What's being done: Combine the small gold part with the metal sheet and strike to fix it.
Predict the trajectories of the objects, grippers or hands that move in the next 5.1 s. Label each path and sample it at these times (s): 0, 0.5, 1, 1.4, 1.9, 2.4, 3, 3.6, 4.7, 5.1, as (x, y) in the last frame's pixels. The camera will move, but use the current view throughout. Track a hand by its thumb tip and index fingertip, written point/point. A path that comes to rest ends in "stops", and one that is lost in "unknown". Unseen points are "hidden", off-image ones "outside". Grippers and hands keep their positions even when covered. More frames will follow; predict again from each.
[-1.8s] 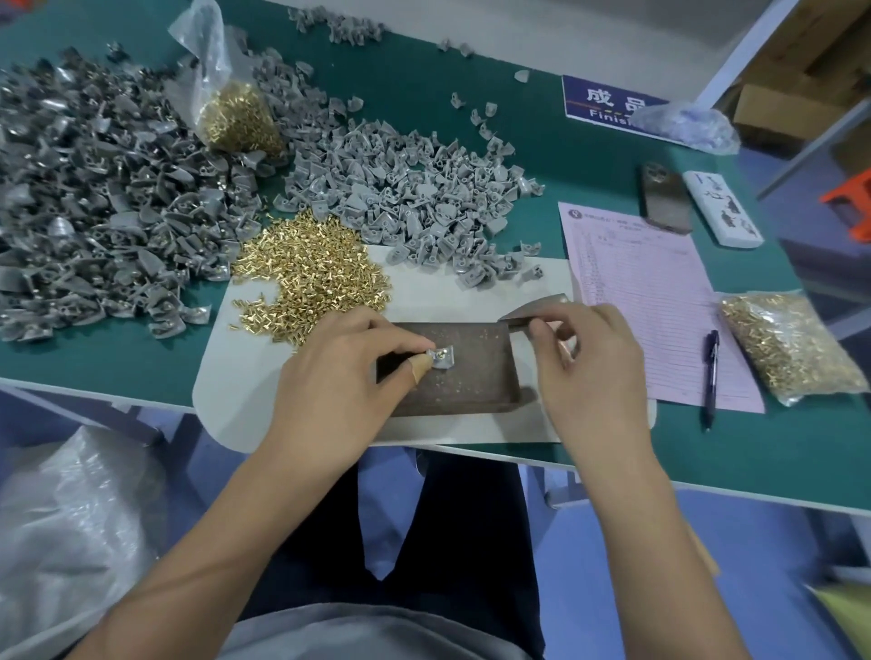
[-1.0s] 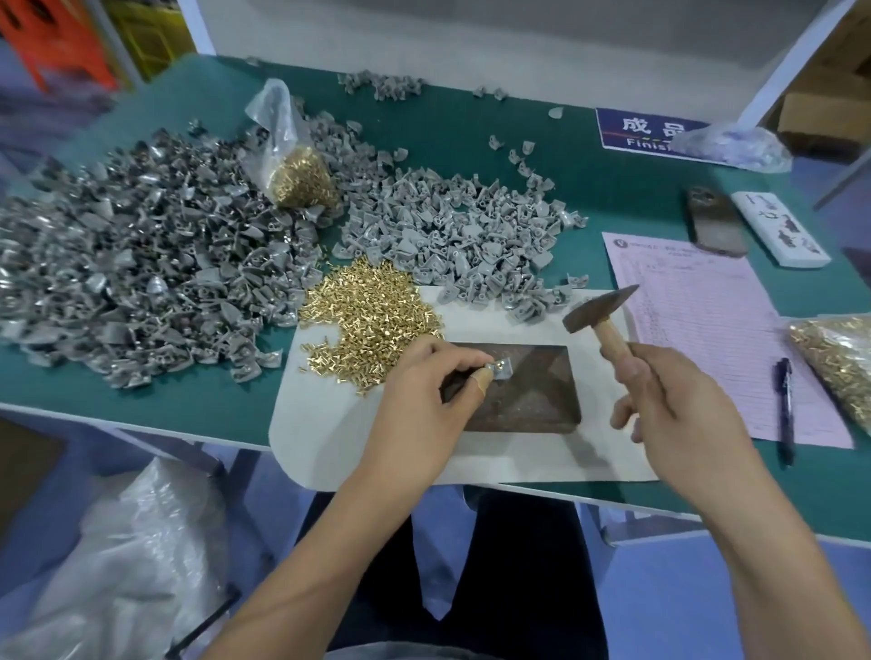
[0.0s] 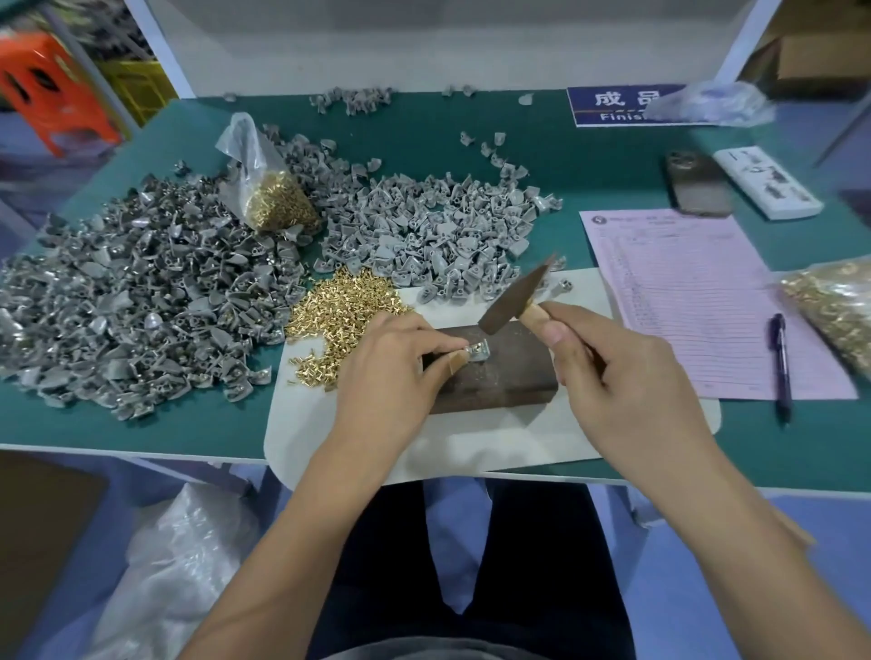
wooden-handled hammer: (538, 321) (512, 334) (541, 308) (588, 311) (591, 338) (594, 365) stops
small gray metal piece: (478, 351) (476, 355) (478, 351) (478, 352) (459, 353) (242, 385) (225, 369) hidden hidden hidden
left hand: (469, 350)/(466, 340) (471, 353)/(469, 343) (468, 348)/(468, 344) (468, 350)/(467, 344) (445, 355)/(447, 350) (242, 395)/(240, 387) (226, 393)/(218, 374) (344, 372)/(346, 373) (369, 396)/(358, 387) (357, 375)/(360, 379)
right hand: (556, 323)/(532, 311) (532, 341)/(512, 322) (556, 324)/(539, 297) (602, 337)/(595, 307) (512, 327)/(504, 306) (254, 383)/(247, 385) (238, 360)/(223, 358) (396, 341)/(388, 341) (391, 352)/(386, 356) (391, 352)/(383, 353)

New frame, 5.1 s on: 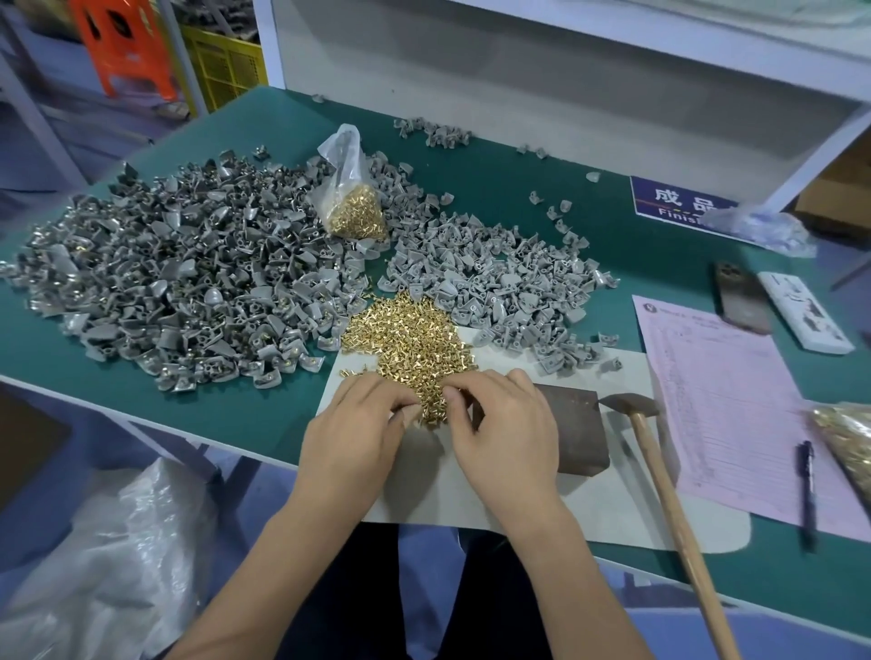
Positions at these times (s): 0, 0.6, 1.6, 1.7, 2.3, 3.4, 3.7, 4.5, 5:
wooden-handled hammer: (652, 457) (652, 457) (652, 457) (652, 457) (652, 457) (652, 457) (652, 457) (678, 429) (610, 419)
small gray metal piece: hidden (541, 379) (561, 408) (545, 423) (536, 408) (519, 421) (522, 424) (528, 427) (529, 428)
left hand: (415, 405)/(416, 409) (537, 368)/(543, 388) (559, 392)/(543, 392) (544, 410)/(523, 412) (537, 415)/(532, 402) (512, 427)/(522, 421) (516, 423)/(522, 418) stops
right hand: (453, 391)/(444, 389) (552, 387)/(548, 381) (608, 396)/(612, 395) (592, 410)/(594, 403) (562, 415)/(561, 410) (530, 412)/(520, 422) (535, 424)/(524, 426) (681, 459)/(665, 470) (631, 442)/(608, 404)

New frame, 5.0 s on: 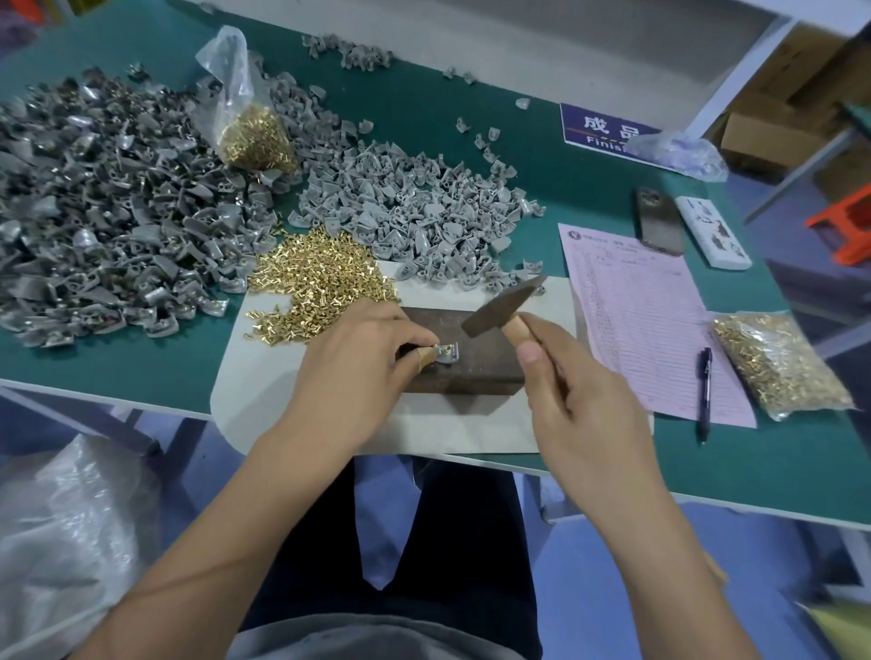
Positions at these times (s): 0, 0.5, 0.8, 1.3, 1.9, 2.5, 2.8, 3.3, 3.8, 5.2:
wooden-handled hammer: (516, 331) (490, 344) (494, 342) (569, 303) (548, 336) stops
small gray metal piece: (446, 352) (444, 356) (447, 356) (444, 350) (288, 345) hidden hidden hidden hidden hidden
left hand: (438, 346)/(438, 339) (437, 350)/(437, 339) (439, 352)/(437, 342) (427, 353)/(429, 350) (279, 355)/(282, 345) (182, 357)/(177, 343) (281, 343)/(277, 318) (278, 329)/(285, 331) (279, 332)/(286, 329) (303, 343)/(315, 340)
right hand: (534, 349)/(516, 317) (504, 358)/(490, 328) (514, 356)/(499, 324) (579, 347)/(579, 302) (302, 342)/(288, 321) (198, 303)/(192, 300) (360, 259)/(354, 261) (380, 276)/(371, 282) (382, 273)/(372, 281) (381, 274)/(372, 289)

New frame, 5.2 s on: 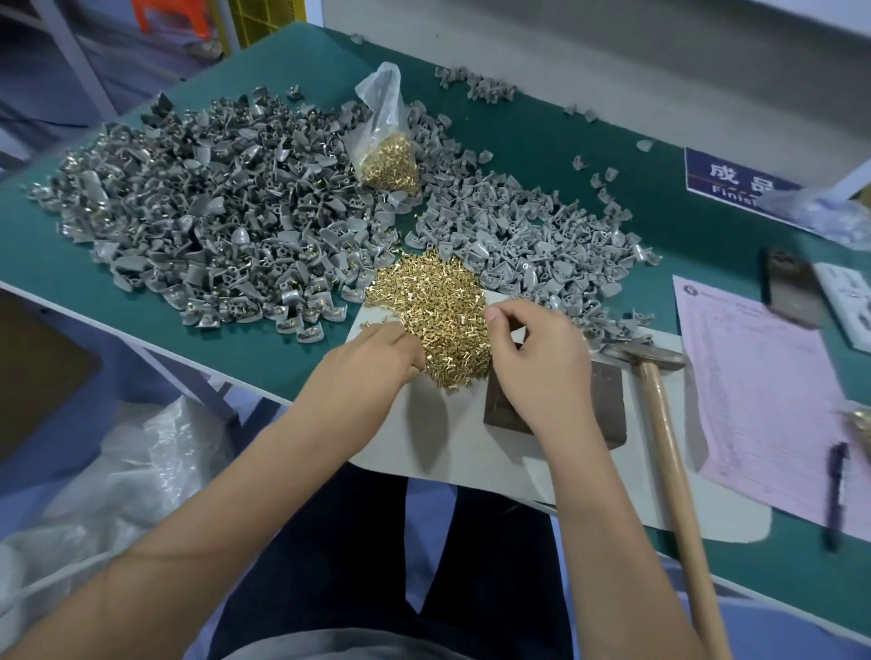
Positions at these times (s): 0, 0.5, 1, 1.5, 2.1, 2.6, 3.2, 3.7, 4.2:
wooden-handled hammer: (656, 406) (656, 406) (656, 406) (656, 406) (656, 406) (656, 406) (656, 406) (657, 400) (695, 369)
left hand: (409, 362)/(420, 360) (480, 309)/(479, 322) (539, 278)/(533, 298) (516, 293)/(516, 285) (517, 379)/(518, 374) (514, 380)/(521, 376) (521, 378)/(522, 376) (517, 379)/(519, 380) (527, 386)/(518, 386)
right hand: (497, 308)/(484, 320) (559, 299)/(557, 280) (570, 298)/(569, 291) (547, 315)/(555, 306) (549, 380)/(549, 378) (530, 381)/(524, 381) (531, 382)/(526, 382) (644, 412)/(668, 397) (701, 403)/(692, 389)

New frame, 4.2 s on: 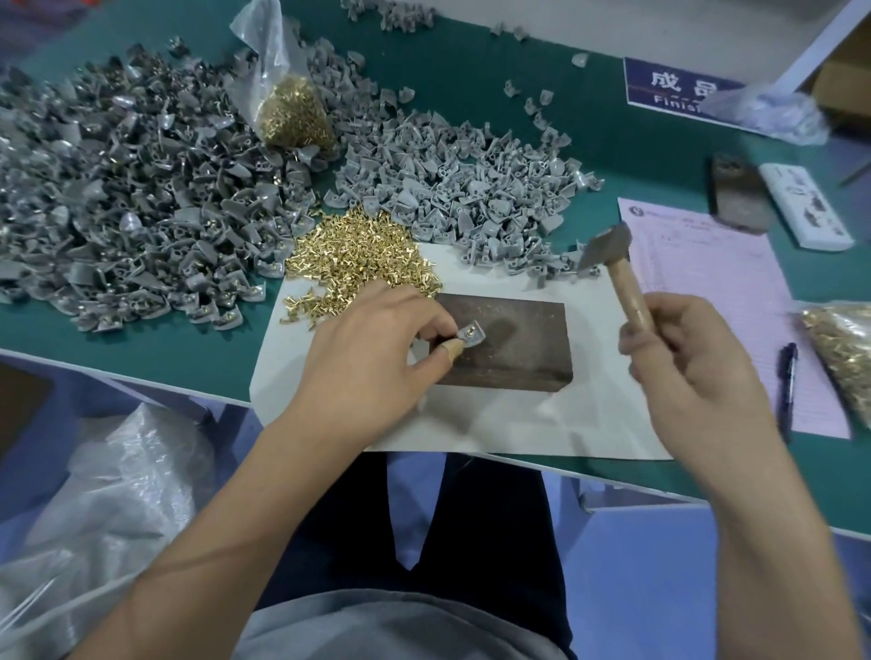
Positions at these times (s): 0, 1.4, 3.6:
wooden-handled hammer: (629, 293) (537, 322) (594, 332)
small gray metal piece: (471, 335) (469, 344) (222, 333)
left hand: (461, 339)/(452, 340) (452, 335)/(444, 336) (352, 341)/(357, 330)
right hand: (636, 327)/(628, 314) (549, 339)/(519, 306) (654, 313)/(664, 306)

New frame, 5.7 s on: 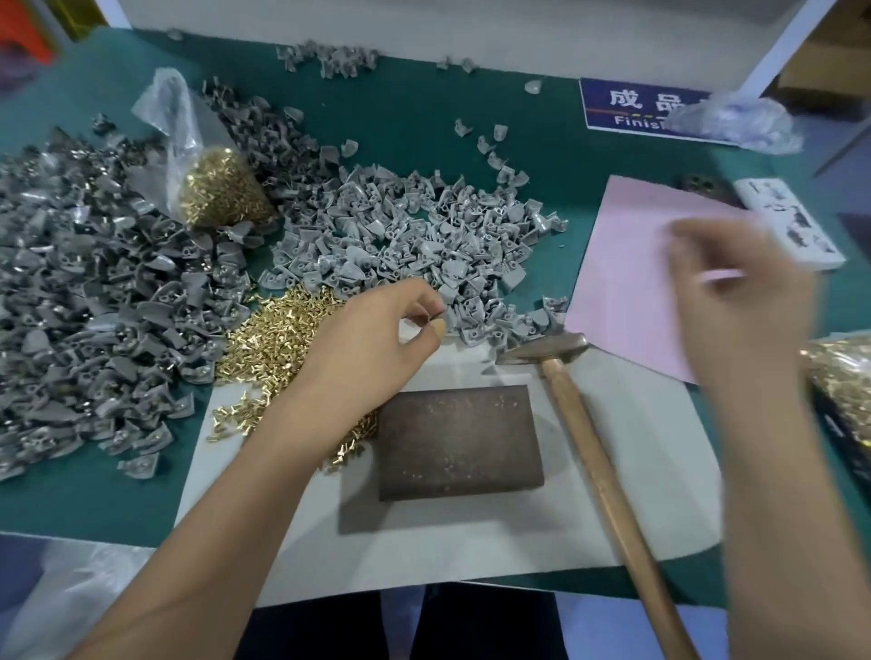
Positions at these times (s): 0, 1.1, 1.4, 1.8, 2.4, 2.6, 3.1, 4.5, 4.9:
pink paper form: (646, 272) (679, 285) stops
small gray metal piece: hidden (402, 360) (290, 430) (240, 451) (209, 451) (279, 445) (453, 449) (462, 450) hidden
left hand: (445, 320)/(440, 315) (403, 368)/(406, 361) (299, 440)/(302, 425) (241, 455)/(244, 461) (214, 454)/(213, 434) (278, 446)/(286, 434) (467, 461)/(466, 406) (457, 454)/(460, 456) (456, 459)/(459, 463)
right hand: (666, 249)/(647, 244) (459, 371)/(457, 369) (458, 360)/(457, 352) (302, 419)/(312, 399) (315, 390)/(314, 385) (400, 384)/(412, 381) (536, 437)/(523, 442) (478, 441)/(485, 446) (507, 476)/(487, 457)

